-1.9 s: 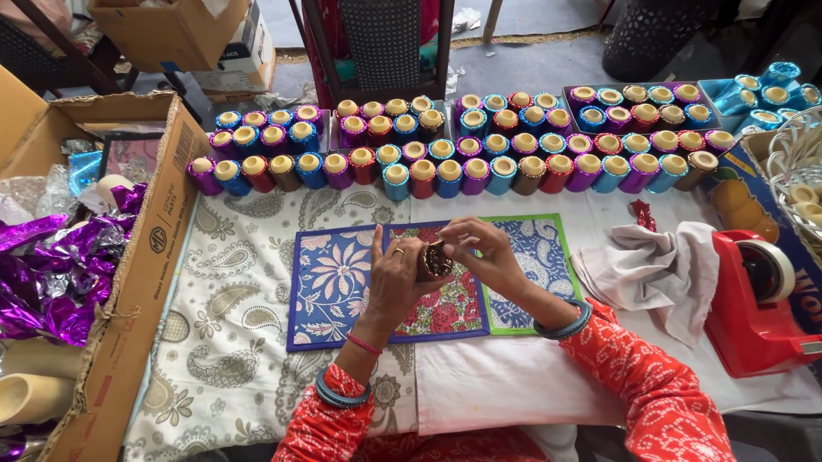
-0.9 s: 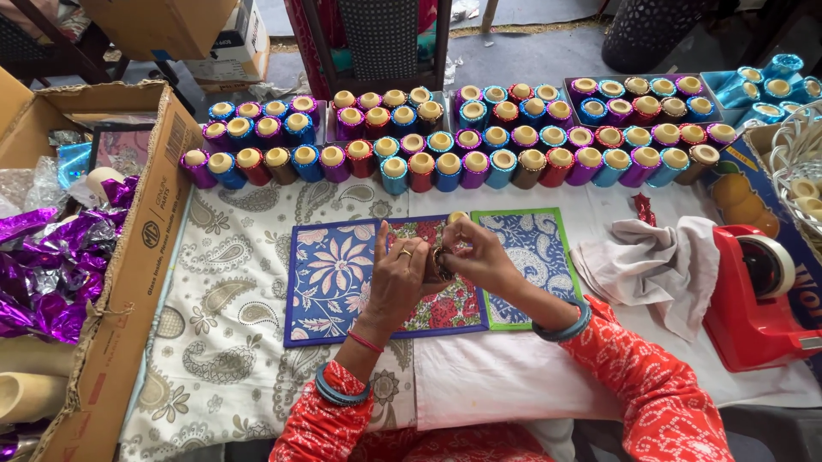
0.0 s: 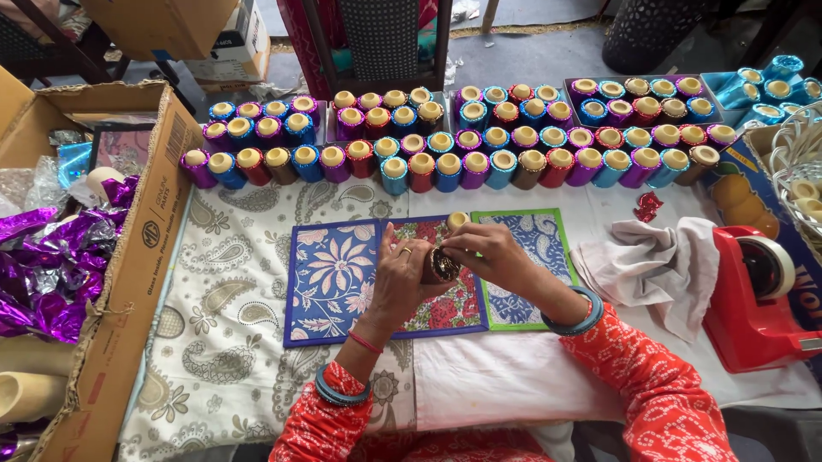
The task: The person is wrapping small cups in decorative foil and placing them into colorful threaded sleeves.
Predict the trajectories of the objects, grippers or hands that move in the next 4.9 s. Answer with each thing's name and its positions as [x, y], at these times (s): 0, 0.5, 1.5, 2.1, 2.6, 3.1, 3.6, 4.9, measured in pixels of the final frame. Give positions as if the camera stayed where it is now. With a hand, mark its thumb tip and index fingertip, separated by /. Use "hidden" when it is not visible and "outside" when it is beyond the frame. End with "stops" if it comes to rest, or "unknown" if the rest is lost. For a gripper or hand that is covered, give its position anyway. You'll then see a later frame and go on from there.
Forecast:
brown foil-wrapped cup: [439, 264] [440, 266] [424, 256] [415, 253] [409, 245] [416, 245] [449, 256] [423, 252]
left hand: [456, 284]/[432, 246] [456, 283]/[434, 248] [446, 273]/[422, 246] [440, 268]/[417, 243] [417, 237]/[413, 233] [425, 246]/[407, 223] [418, 246]/[438, 231] [423, 246]/[414, 234]
right hand: [449, 254]/[444, 244] [451, 254]/[448, 248] [444, 277]/[431, 261] [427, 282]/[418, 254] [426, 266]/[434, 224] [425, 266]/[432, 221] [468, 236]/[433, 237] [431, 261]/[432, 225]

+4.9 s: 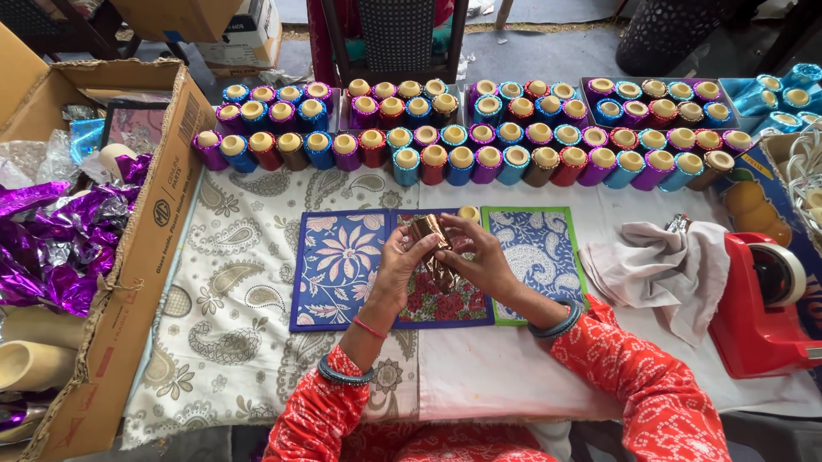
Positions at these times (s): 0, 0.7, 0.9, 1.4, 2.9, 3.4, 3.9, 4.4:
brown foil-wrapped cup: [430, 244] [441, 256] [444, 256] [443, 257] [440, 254] stops
left hand: [431, 238]/[422, 226] [430, 242]/[433, 233] stops
right hand: [438, 254]/[442, 218] [443, 252]/[442, 238] [444, 251]/[443, 243] [443, 252]/[446, 247] [456, 263]/[452, 249] [444, 257]/[439, 220] [444, 282]/[442, 258] [441, 265]/[442, 254]

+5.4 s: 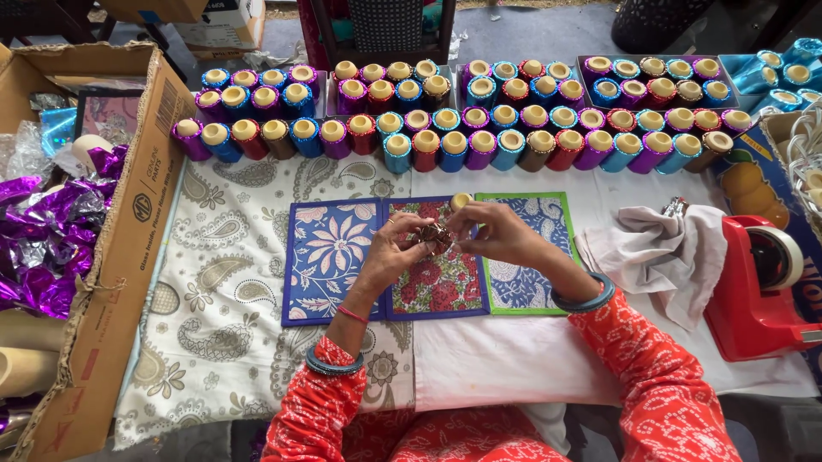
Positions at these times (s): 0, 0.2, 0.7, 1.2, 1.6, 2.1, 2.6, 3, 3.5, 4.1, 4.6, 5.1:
right hand: [454, 245]/[446, 227] [450, 252]/[448, 237] [444, 237]/[445, 232] [440, 243]/[448, 240] [436, 242]/[431, 220] [433, 231]/[441, 224] [453, 225]/[446, 211] [439, 239]/[439, 227] [436, 237]/[433, 221] [443, 241]/[432, 226] [439, 237]/[434, 224] [451, 226]/[442, 212]

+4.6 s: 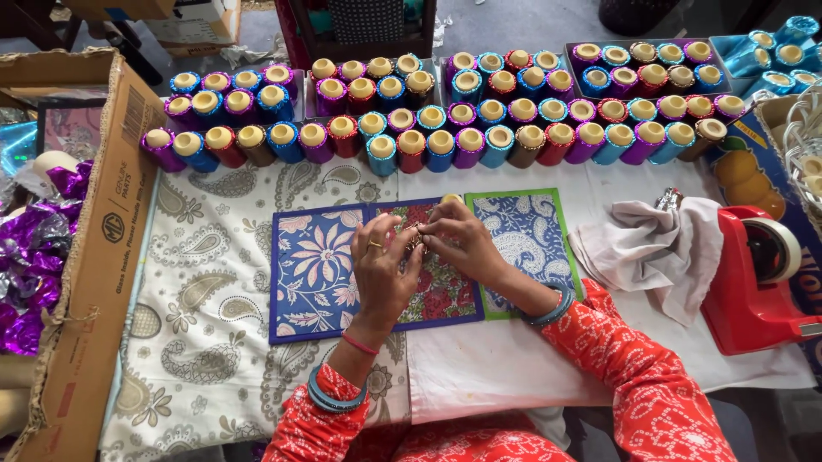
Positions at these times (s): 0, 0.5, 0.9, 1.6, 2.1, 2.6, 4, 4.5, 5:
left hand: [420, 249]/[413, 236] [421, 249]/[417, 238] [426, 251]/[421, 233] [427, 250]/[419, 232] [431, 257]/[420, 235] [426, 269]/[413, 247] [405, 265]/[404, 245] [406, 266]/[405, 245] [419, 257]/[418, 237]
right hand: [428, 239]/[421, 226] [439, 227]/[429, 213] [427, 244]/[423, 235] [434, 240]/[418, 221] [440, 232]/[423, 221] [801, 293]/[799, 287] outside outside [516, 247]/[522, 234]

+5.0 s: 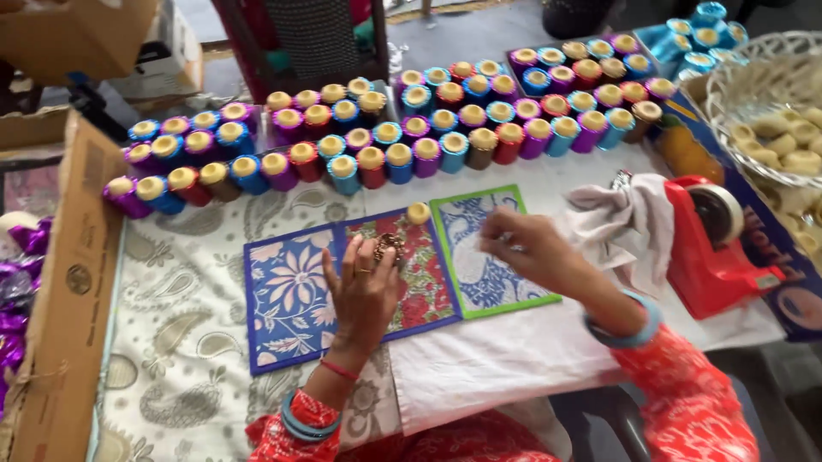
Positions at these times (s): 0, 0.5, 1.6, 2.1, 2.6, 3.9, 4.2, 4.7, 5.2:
brown foil-wrapped cup: [388, 249] [393, 245] [396, 242] [398, 242] [405, 245] [401, 240] [402, 240] [397, 241] [396, 242]
left hand: [394, 269]/[390, 250] [402, 267]/[397, 245] [400, 267]/[398, 244] [404, 266]/[401, 244] [403, 269]/[397, 241] [402, 264]/[375, 227] [396, 268]/[370, 226] [403, 266]/[381, 228] [401, 267]/[386, 230]
right hand: [483, 248]/[487, 235] [392, 225]/[394, 215] [395, 231]/[400, 214] [420, 231]/[413, 217] [406, 269]/[397, 221] [404, 264]/[404, 215] [405, 263]/[403, 220] [403, 263]/[399, 233] [402, 265]/[399, 234]

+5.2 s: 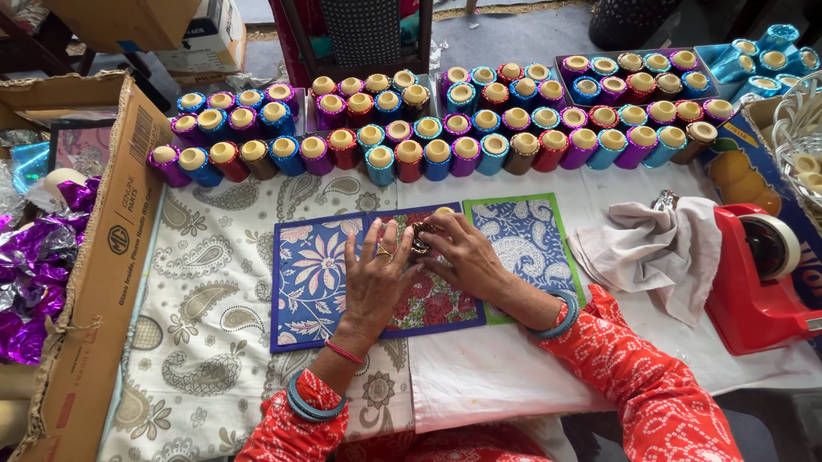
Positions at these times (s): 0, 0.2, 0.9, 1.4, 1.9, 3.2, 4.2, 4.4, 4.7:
small round cream lid: [444, 212] [444, 212] [444, 212] [444, 212] hidden [444, 218] [423, 231] stops
left hand: [421, 266]/[410, 228] [421, 267]/[409, 228] [415, 268]/[418, 232] [407, 259]/[413, 224] [423, 267]/[407, 224] [416, 266]/[411, 242] [435, 257]/[410, 218] stops
right hand: [422, 265]/[422, 233] [422, 264]/[422, 234] [424, 269]/[430, 236] [419, 266]/[427, 223] [423, 258]/[427, 224] [445, 230]/[443, 205] [426, 244]/[418, 219] [428, 246]/[419, 222] [424, 250]/[416, 229]

